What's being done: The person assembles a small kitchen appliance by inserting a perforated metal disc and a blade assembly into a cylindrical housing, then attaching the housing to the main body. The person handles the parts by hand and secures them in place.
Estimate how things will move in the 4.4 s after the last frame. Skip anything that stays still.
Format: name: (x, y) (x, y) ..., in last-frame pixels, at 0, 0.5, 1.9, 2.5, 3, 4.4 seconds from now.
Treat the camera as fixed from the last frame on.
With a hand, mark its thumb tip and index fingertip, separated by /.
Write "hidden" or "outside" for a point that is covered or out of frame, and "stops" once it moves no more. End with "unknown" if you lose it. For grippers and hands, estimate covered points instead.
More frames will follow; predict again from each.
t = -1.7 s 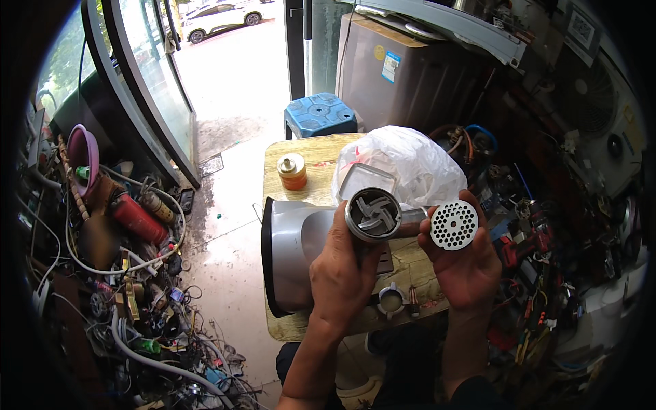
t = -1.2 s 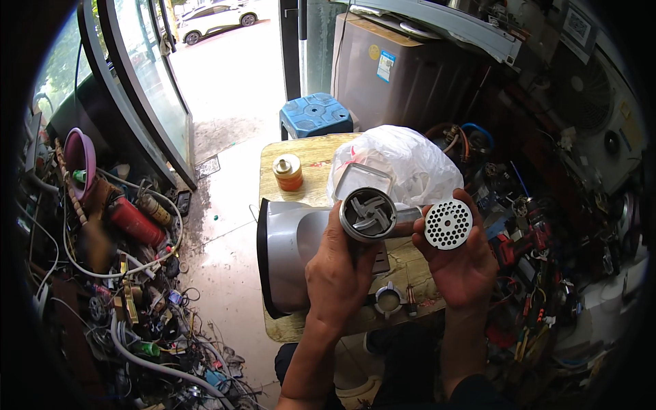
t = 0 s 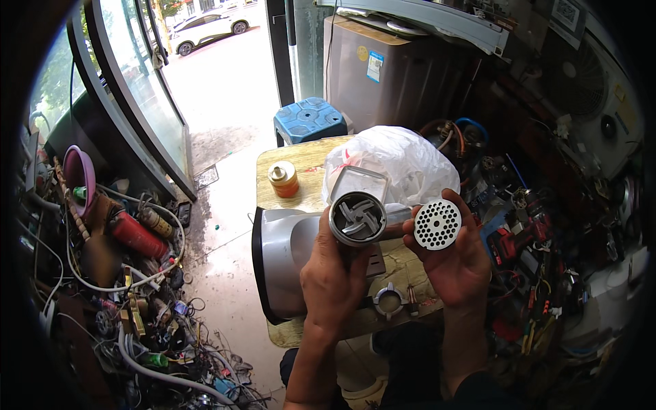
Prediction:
perforated metal disc: (438, 224) (436, 224) (429, 229) (434, 225) (418, 212) (380, 199)
right hand: (469, 229)/(444, 189) (465, 232)/(441, 190) (453, 240)/(436, 192) (437, 230)/(435, 192) (413, 225)/(385, 207) (380, 219)/(356, 196)

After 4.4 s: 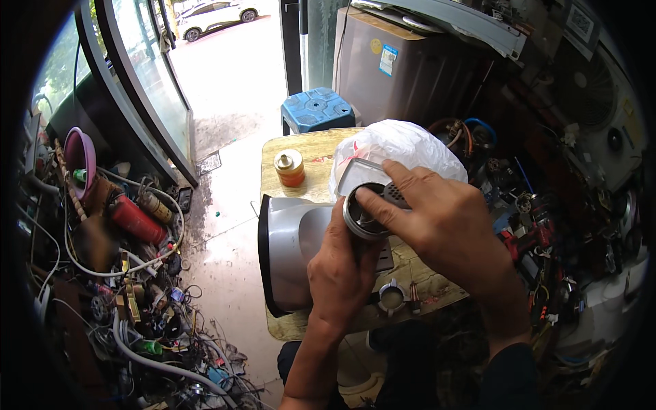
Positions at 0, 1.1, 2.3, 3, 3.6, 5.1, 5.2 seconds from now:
perforated metal disc: (396, 193) (437, 197) (388, 201) (376, 206) (374, 206) (368, 206) (366, 203)
right hand: (394, 214)/(372, 189) (463, 198)/(443, 166) (387, 238)/(398, 160) (377, 242)/(380, 167) (380, 236)/(376, 164) (392, 228)/(409, 165) (412, 241)/(428, 200)

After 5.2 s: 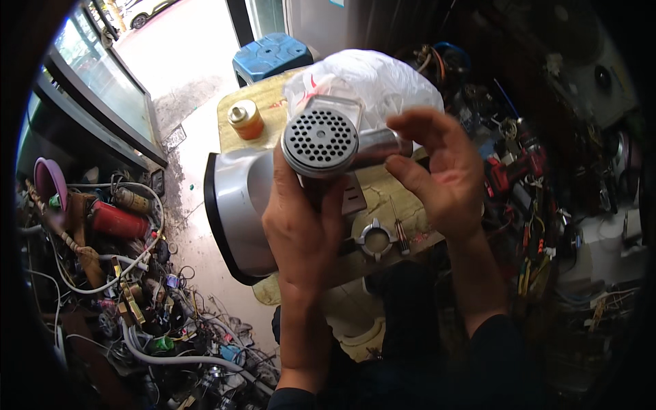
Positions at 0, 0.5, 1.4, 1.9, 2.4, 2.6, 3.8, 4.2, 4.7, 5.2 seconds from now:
silver electric meat grinder: (253, 202) (253, 200) (265, 193) (255, 200) stops
perforated metal disc: (321, 136) (321, 138) (337, 134) (326, 141) (316, 138) (317, 138) (339, 137) (341, 143) stops
metal locking ring with lugs: (376, 240) (368, 234) (448, 225) (413, 147) hidden hidden (317, 154) (315, 158) (316, 157) (313, 143)
left hand: (336, 177)/(299, 147) (337, 179)/(287, 142) (341, 180)/(285, 138) (344, 181)/(284, 137) (336, 181)/(285, 133) (336, 181)/(291, 136) (340, 178)/(297, 152) (341, 174)/(306, 158) stops
right hand: (383, 174)/(396, 122) (375, 257)/(358, 240) (450, 244)/(417, 188) (431, 158)/(375, 105) (408, 142)/(353, 120) (406, 141)/(353, 117) (339, 157)/(259, 129) (339, 165)/(274, 150) (331, 172)/(272, 137) (278, 139)/(305, 92)

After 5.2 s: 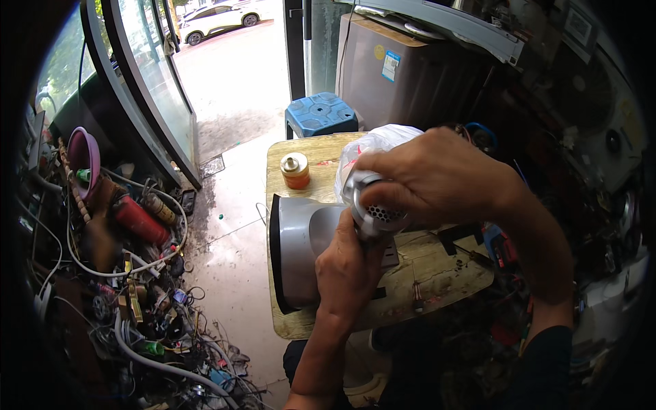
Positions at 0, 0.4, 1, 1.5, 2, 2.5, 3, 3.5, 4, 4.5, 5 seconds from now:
perforated metal disc: (381, 212) (373, 202) (371, 203) (371, 202) (370, 198) (366, 202) (365, 202) (366, 203) (366, 203) (366, 205) (364, 212)
left hand: (377, 236)/(351, 217) (375, 236)/(351, 216) (373, 237)/(348, 210) (371, 238)/(344, 208) (368, 237)/(345, 214) (375, 238)/(347, 208) (373, 237)/(351, 214) (374, 239)/(351, 218) (375, 239)/(351, 219) (377, 241)/(350, 225) (380, 245)/(348, 238)
right hand: (354, 203)/(367, 169) (374, 156)/(381, 157) (392, 149)/(392, 169) (396, 238)/(371, 170) (373, 238)/(385, 173) (379, 243)/(383, 184) (373, 244)/(379, 192) (372, 244)/(384, 188) (371, 245)/(384, 188) (371, 249)/(389, 172) (359, 253)/(387, 180)

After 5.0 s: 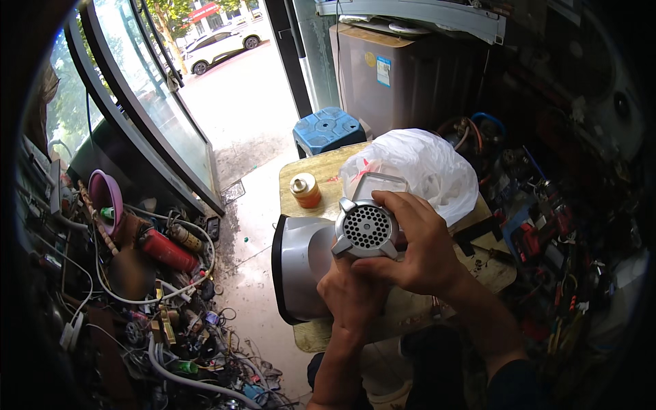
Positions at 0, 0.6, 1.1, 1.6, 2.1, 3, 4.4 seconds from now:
perforated metal disc: (367, 225) (359, 226) (331, 230) (350, 230) (374, 234) (382, 251) (379, 254)
metal locking ring with lugs: (367, 229) (359, 229) (334, 233) (350, 233) (374, 237) (381, 254) (378, 256)
left hand: (385, 256)/(354, 252) (383, 251)/(348, 245) (364, 255)/(347, 234) (373, 256)/(354, 243) (391, 255)/(359, 251) (392, 272)/(357, 246) (387, 272)/(353, 247)
right hand: (356, 269)/(380, 193) (449, 249)/(467, 216) (446, 239)/(434, 225) (427, 251)/(422, 230) (438, 250)/(413, 236) (442, 262)/(413, 241) (441, 263)/(411, 238)

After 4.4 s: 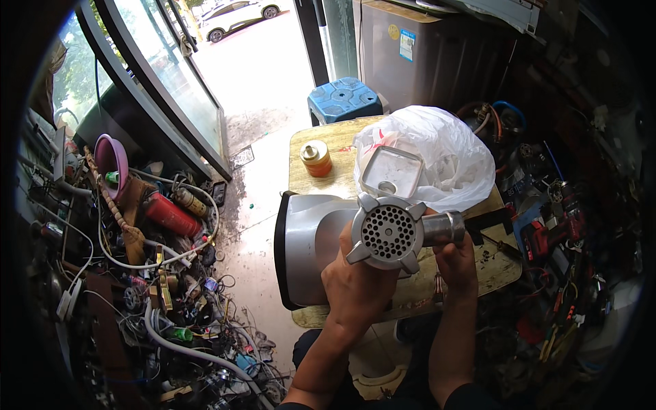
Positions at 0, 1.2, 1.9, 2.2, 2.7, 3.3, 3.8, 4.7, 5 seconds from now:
silver electric meat grinder: (320, 242) (319, 243) (319, 243) (320, 244) (320, 248) (320, 248) (333, 239) (355, 237) (356, 238)
perforated metal disc: (388, 232) (389, 231) (387, 231) (388, 234) (389, 248) (389, 249) (408, 236) hidden hidden
metal locking ring with lugs: (387, 234) (388, 233) (386, 233) (387, 236) (388, 250) (388, 251) (406, 238) (411, 210) (433, 221)
left hand: (395, 252)/(362, 221) (394, 253)/(361, 219) (395, 254)/(365, 220) (395, 256)/(365, 222) (404, 264)/(367, 227) (396, 265)/(380, 244) (404, 256)/(377, 218) (399, 224)/(378, 195) (427, 245)/(405, 215)
right hand: (453, 249)/(423, 219) (453, 246)/(425, 218) (452, 246)/(423, 219) (453, 249)/(424, 220) (455, 258)/(424, 228) (455, 260)/(427, 218) (464, 261)/(451, 221) (458, 224)/(432, 197) (467, 218)/(438, 196)

